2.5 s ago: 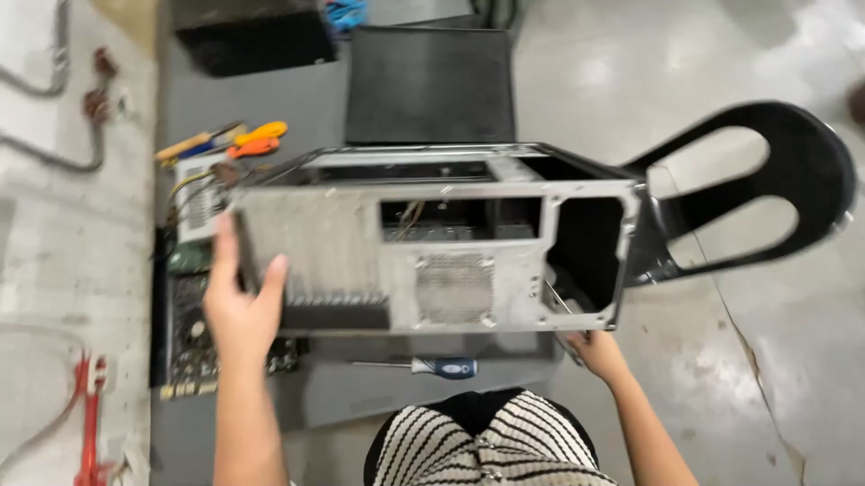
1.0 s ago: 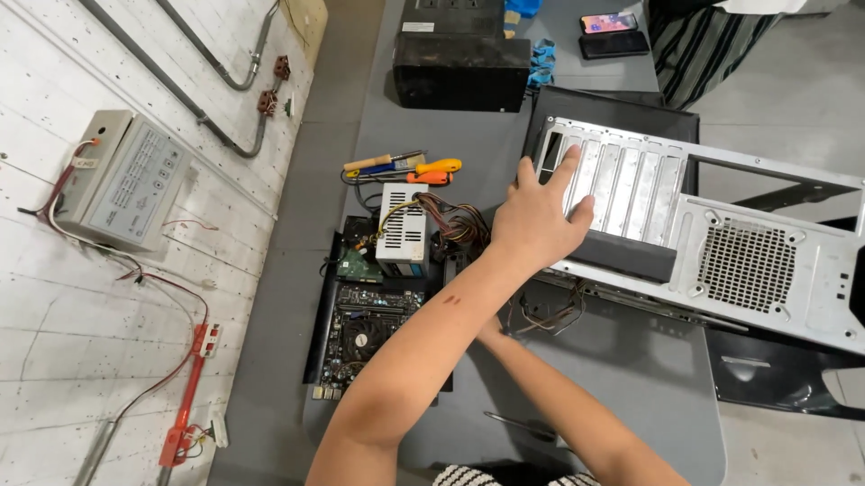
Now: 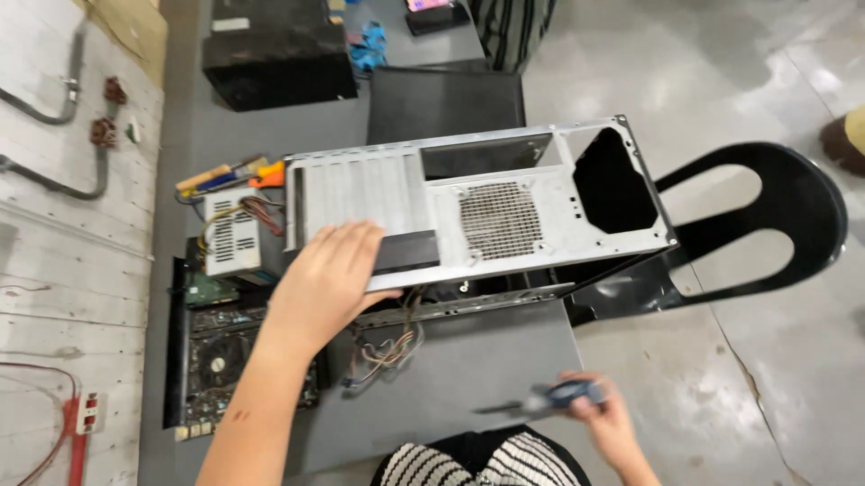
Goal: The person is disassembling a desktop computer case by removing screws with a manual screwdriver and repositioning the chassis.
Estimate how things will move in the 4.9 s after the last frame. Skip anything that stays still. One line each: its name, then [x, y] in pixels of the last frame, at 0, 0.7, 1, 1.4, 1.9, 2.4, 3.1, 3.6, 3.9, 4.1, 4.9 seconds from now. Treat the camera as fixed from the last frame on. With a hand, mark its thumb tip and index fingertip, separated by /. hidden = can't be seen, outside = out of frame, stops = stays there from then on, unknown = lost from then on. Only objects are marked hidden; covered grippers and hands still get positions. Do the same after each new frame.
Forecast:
blue and gray screwdriver: [551, 398] [588, 324] [584, 326] [584, 321] [562, 325] [565, 312] [551, 313] [548, 309] [551, 312] [549, 307] [547, 302]
left hand: [398, 300]/[377, 230] [520, 308]/[543, 291] [514, 312]/[530, 298] [519, 313]/[525, 300] [538, 316]/[530, 304] [611, 308]/[573, 293] [591, 310]/[574, 278] [599, 306]/[583, 300] [596, 305]/[585, 303] [596, 299]/[586, 310] [573, 309]/[569, 286]
right hand: [577, 402]/[572, 382] [603, 324]/[630, 308] [594, 320]/[617, 304] [589, 315]/[611, 296] [573, 324]/[590, 293] [595, 311]/[590, 277] [584, 322]/[578, 281] [609, 308]/[592, 300] [575, 310]/[589, 277] [579, 306]/[591, 281] [584, 308]/[578, 288]

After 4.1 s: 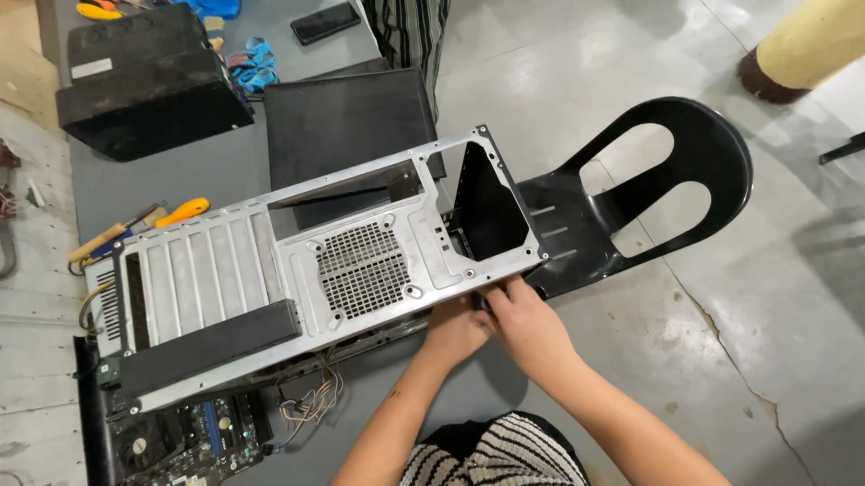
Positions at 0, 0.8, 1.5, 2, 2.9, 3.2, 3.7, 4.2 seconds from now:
blue and gray screwdriver: [480, 302] [475, 305] [481, 293] [487, 290] [484, 300] [485, 305] [493, 313] [547, 318]
left hand: [491, 304]/[485, 316] [484, 311]/[479, 287] [487, 309]/[478, 290] [492, 320]/[490, 295] [491, 327]/[485, 294] [494, 319]/[487, 286] [479, 320]/[485, 291] [458, 333]/[461, 318]
right hand: [478, 313]/[485, 286] [481, 316]/[472, 296] [488, 306]/[481, 280] [482, 305]/[497, 278] [477, 316]/[491, 284] [469, 332]/[495, 284] [469, 327]/[490, 295] [538, 330]/[562, 294]

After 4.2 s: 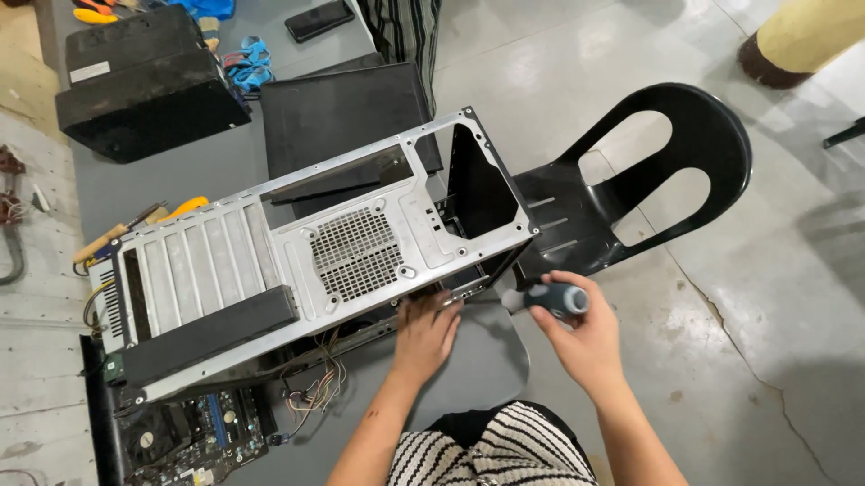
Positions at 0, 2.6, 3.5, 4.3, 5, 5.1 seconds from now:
blue and gray screwdriver: [543, 297] [491, 348] [406, 327] [390, 322] [383, 315] [378, 319]
left hand: [457, 318]/[460, 303] [225, 389]/[220, 372] [375, 352]/[375, 336] [395, 334]/[383, 312] [406, 333]/[382, 304] [399, 339]/[382, 304]
right hand: [535, 310]/[558, 273] [522, 343]/[542, 321] [391, 347]/[394, 314] [381, 353]/[390, 297] [376, 335]/[380, 301] [380, 331]/[374, 301]

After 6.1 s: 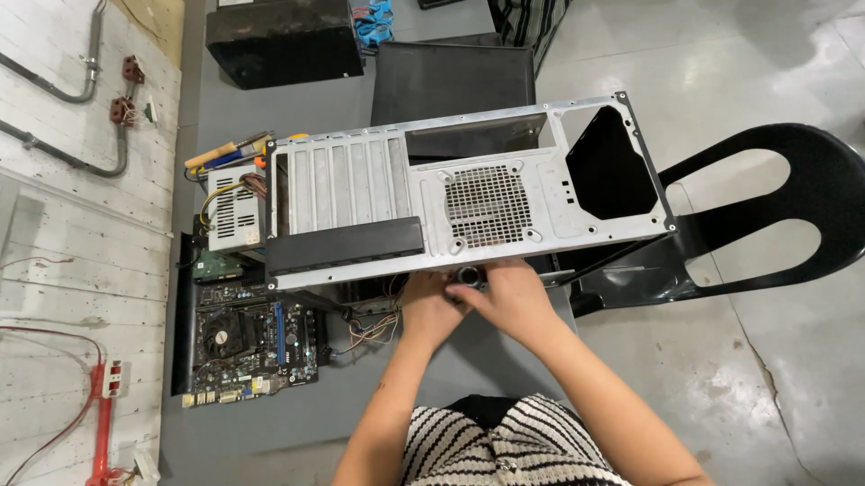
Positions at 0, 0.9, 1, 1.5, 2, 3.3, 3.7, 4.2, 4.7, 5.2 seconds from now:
blue and gray screwdriver: [468, 277] [456, 285] [446, 284] [462, 292] [459, 290] [529, 314] [546, 325] [556, 371] [512, 351] [446, 322]
left hand: [465, 289]/[457, 286] [470, 301]/[450, 273] [466, 293]/[444, 265] [469, 304]/[457, 269] [462, 300]/[451, 276] [416, 354]/[427, 341] [264, 330]/[270, 334] [313, 236]/[314, 231] [295, 248]/[296, 243] [399, 393]/[392, 373]
right hand: [452, 297]/[477, 273] [455, 311]/[460, 263] [441, 313]/[462, 268] [444, 311]/[454, 270] [452, 315]/[465, 273] [558, 317]/[563, 278] [570, 324]/[580, 289] [624, 342]/[611, 309] unknown

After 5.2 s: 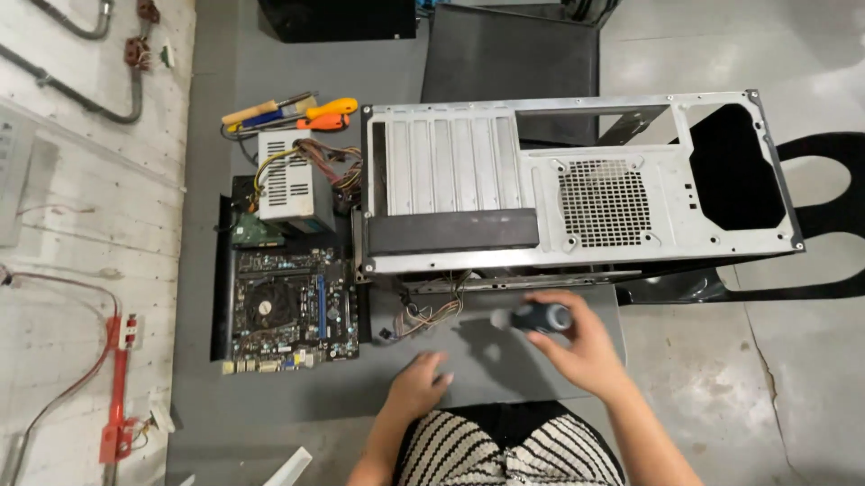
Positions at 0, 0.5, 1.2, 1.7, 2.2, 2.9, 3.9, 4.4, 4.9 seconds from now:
blue and gray screwdriver: [532, 319] [498, 319] [488, 306] [468, 293] [461, 295] [430, 291] [439, 288] [437, 291] [429, 285]
bundle of thin colored case wires: [423, 319] [425, 298] [441, 292] [418, 303] [413, 305] [400, 299] stops
left hand: [448, 377]/[439, 357] [478, 318]/[446, 272] [445, 306]/[451, 307] [401, 349]/[406, 338] [393, 334]/[402, 325] [407, 310]/[408, 301] [426, 293]/[420, 281] [427, 294]/[421, 282] [427, 300]/[410, 289]
right hand: [529, 335]/[540, 297] [486, 331]/[495, 302] [475, 319]/[490, 289] [456, 309]/[464, 274] [449, 311]/[452, 277] [420, 303]/[425, 267] [428, 299]/[434, 269] [428, 303]/[432, 271] [421, 299]/[435, 260]

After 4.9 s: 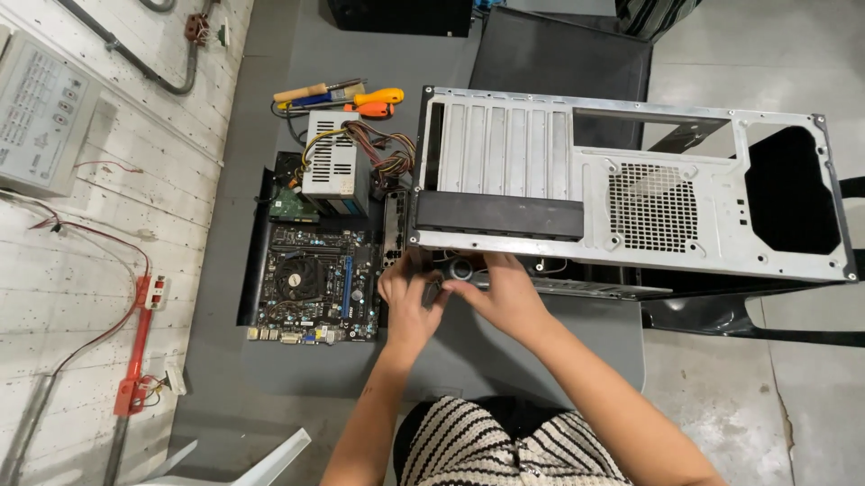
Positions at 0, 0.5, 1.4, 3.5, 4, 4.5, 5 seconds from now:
left hand: [451, 289]/[436, 275] [447, 286]/[440, 257] [459, 291]/[442, 249] unknown
right hand: [450, 282]/[467, 247] [461, 272]/[453, 256] [453, 288]/[447, 252] [426, 273]/[445, 262] [432, 271]/[445, 251] [448, 286]/[441, 236] [447, 284]/[449, 239]

